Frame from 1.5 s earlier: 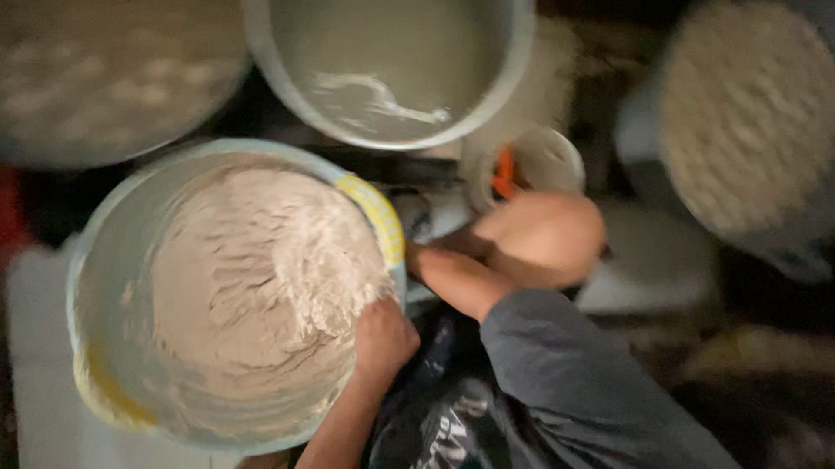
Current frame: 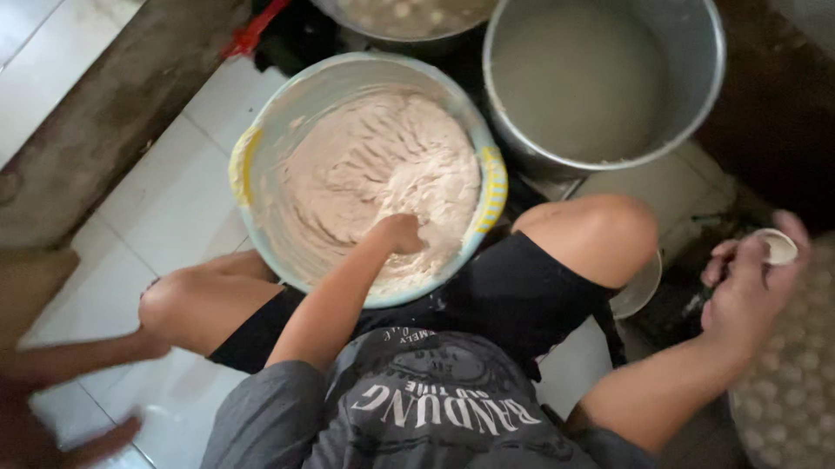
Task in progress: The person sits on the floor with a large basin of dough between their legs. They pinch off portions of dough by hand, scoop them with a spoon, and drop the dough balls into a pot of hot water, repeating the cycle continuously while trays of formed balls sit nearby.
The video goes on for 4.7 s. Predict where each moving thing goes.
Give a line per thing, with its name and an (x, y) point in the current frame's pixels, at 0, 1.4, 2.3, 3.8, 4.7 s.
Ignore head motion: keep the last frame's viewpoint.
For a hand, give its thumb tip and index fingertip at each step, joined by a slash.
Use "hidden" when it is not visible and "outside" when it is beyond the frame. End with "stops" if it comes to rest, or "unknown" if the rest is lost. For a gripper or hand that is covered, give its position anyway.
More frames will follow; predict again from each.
small spoon with black handle: (770, 253) (462, 216) (564, 92) (589, 88) (501, 147)
mass of pale dough: (381, 189) (380, 185) (393, 185) (396, 173) (373, 150)
left hand: (433, 250)/(416, 232) (453, 158)/(435, 149) (426, 209)/(430, 213) (421, 192)/(422, 203) (483, 156)/(475, 154)
right hand: (754, 242)/(778, 223) (450, 239)/(448, 228) (550, 120)/(556, 104) (585, 116)/(593, 103) (521, 168)/(513, 147)

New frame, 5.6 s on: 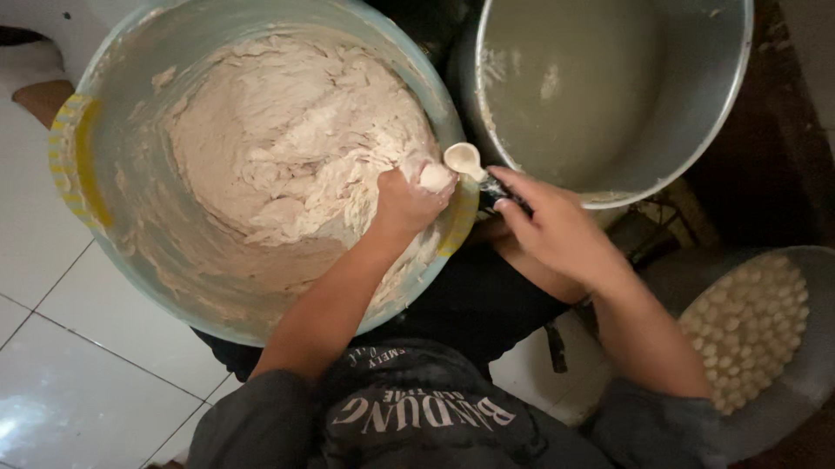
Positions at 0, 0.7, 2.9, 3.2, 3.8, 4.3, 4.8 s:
small spoon with black handle: (480, 176) (549, 121) hidden hidden (471, 169) (546, 126) (469, 178)
mass of pale dough: (303, 143) (306, 145) (295, 176) (307, 164) (308, 153) stops
left hand: (452, 173)/(438, 169) (443, 174)/(435, 172) (408, 203)/(371, 178) (411, 151)/(383, 156) (449, 166)/(440, 155) (444, 156)/(414, 172) (456, 166)/(446, 167)
right hand: (507, 203)/(498, 170) (559, 161)/(555, 142) unknown

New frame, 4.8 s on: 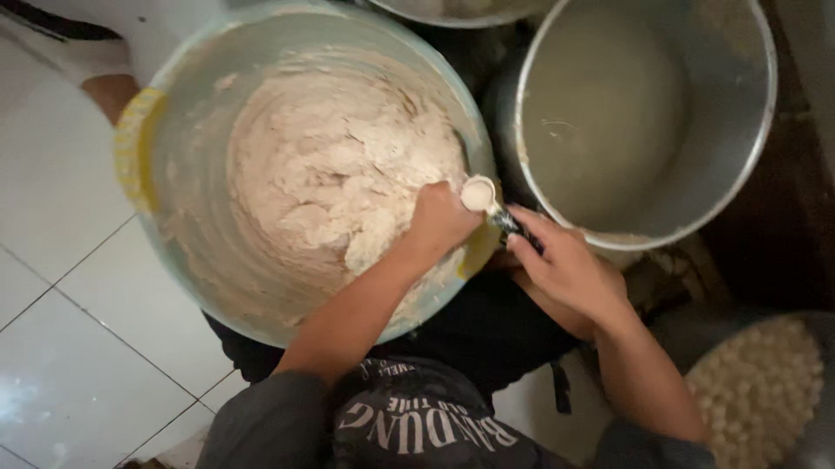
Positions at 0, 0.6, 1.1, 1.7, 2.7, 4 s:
small spoon with black handle: (494, 211) (583, 153) (507, 202) (575, 178) (589, 169) (514, 212)
left hand: (481, 199)/(471, 198) (471, 187)/(436, 175) (488, 198)/(479, 193) (476, 192)/(459, 203) (468, 171)/(450, 175) (490, 202)/(476, 201)
right hand: (512, 239)/(508, 207) (599, 176)/(603, 158) (526, 236)/(527, 203) (584, 201)/(584, 171) (598, 189)/(606, 162) (538, 248)/(531, 216)

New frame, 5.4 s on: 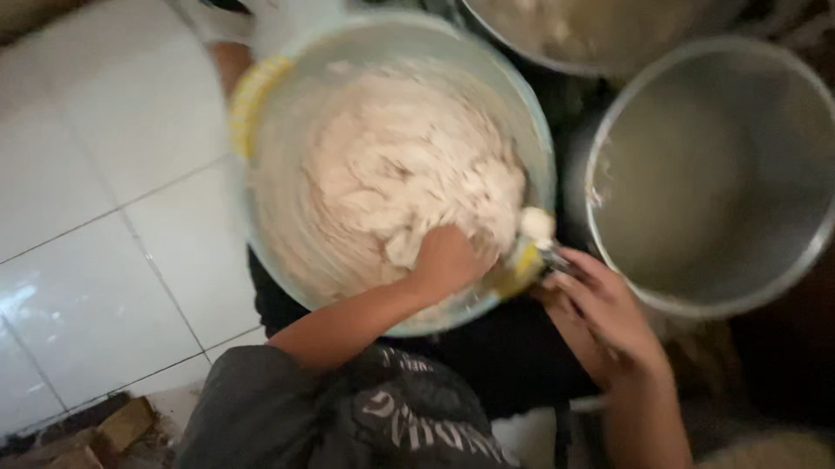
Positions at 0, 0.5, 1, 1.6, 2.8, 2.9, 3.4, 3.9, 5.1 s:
small spoon with black handle: (548, 245) (633, 199) (622, 224) (556, 246) (628, 226) (631, 229) (546, 256) (629, 220) (638, 229)
left hand: (493, 250)/(470, 254) (473, 248)/(444, 271) (530, 223)/(503, 220) (524, 240)/(496, 236) (529, 238)/(493, 239) (528, 235)/(507, 238) (528, 245)/(522, 238) (530, 231)/(496, 231) (533, 232)/(517, 238)
right hand: (565, 280)/(556, 257) (635, 217)/(654, 194) (619, 258)/(623, 245) (573, 278)/(567, 248) (628, 259)/(644, 231) (636, 254)/(650, 228) (557, 286)/(553, 258) (634, 246)/(649, 217) (635, 254)/(647, 235)

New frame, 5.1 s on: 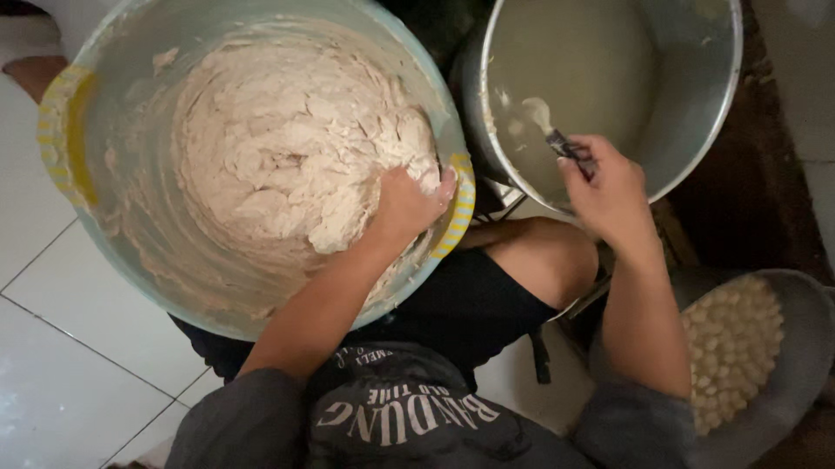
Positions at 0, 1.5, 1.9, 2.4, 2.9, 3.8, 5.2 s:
small spoon with black handle: (552, 134) (537, 137) (467, 193) (549, 132) (471, 195) (460, 202) (474, 192)
left hand: (451, 171)/(438, 182) (451, 165)/(432, 176) (452, 182)/(440, 177) (443, 166)/(438, 167) (449, 188)/(433, 185) (459, 192)/(449, 187) (456, 185)/(449, 178)
right hand: (556, 162)/(563, 138) (548, 173)/(545, 158) (493, 216)/(477, 192) (556, 158)/(558, 131) (497, 217)/(480, 192) (479, 229)/(469, 196) (492, 220)/(484, 186)

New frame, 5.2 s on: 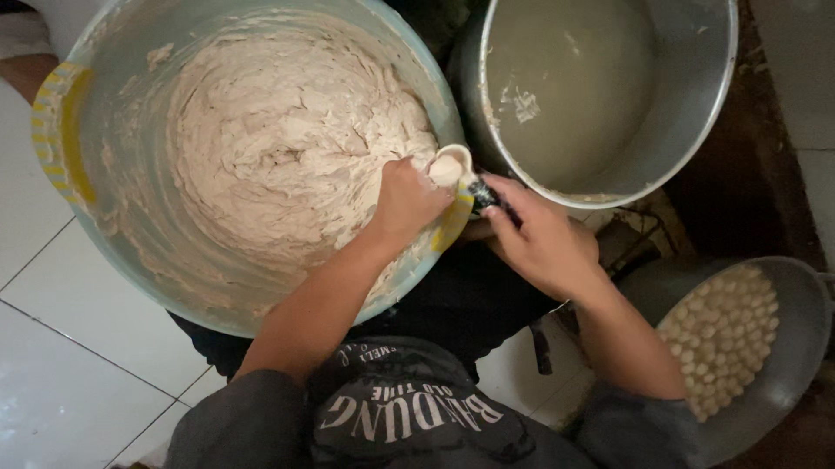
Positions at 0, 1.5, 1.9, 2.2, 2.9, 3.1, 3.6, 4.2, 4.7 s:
small spoon with black handle: (474, 185) (545, 131) (475, 186) (466, 186) (547, 129) (482, 176) (529, 140) (474, 187) (534, 136)
left hand: (454, 178)/(448, 172) (440, 168)/(426, 172) (451, 181)/(447, 171) (429, 165)/(418, 160) (446, 162)/(428, 172) (453, 183)/(443, 173) (444, 165)/(418, 174) (463, 183)/(455, 175) (448, 173)/(430, 182)
right hand: (492, 213)/(483, 179) (559, 156)/(563, 127) (501, 218)/(493, 183) (493, 210)/(477, 185) (554, 165)/(555, 145) (504, 209)/(499, 177) (543, 182)/(542, 146) (498, 216)/(492, 183) (550, 160)/(553, 128)

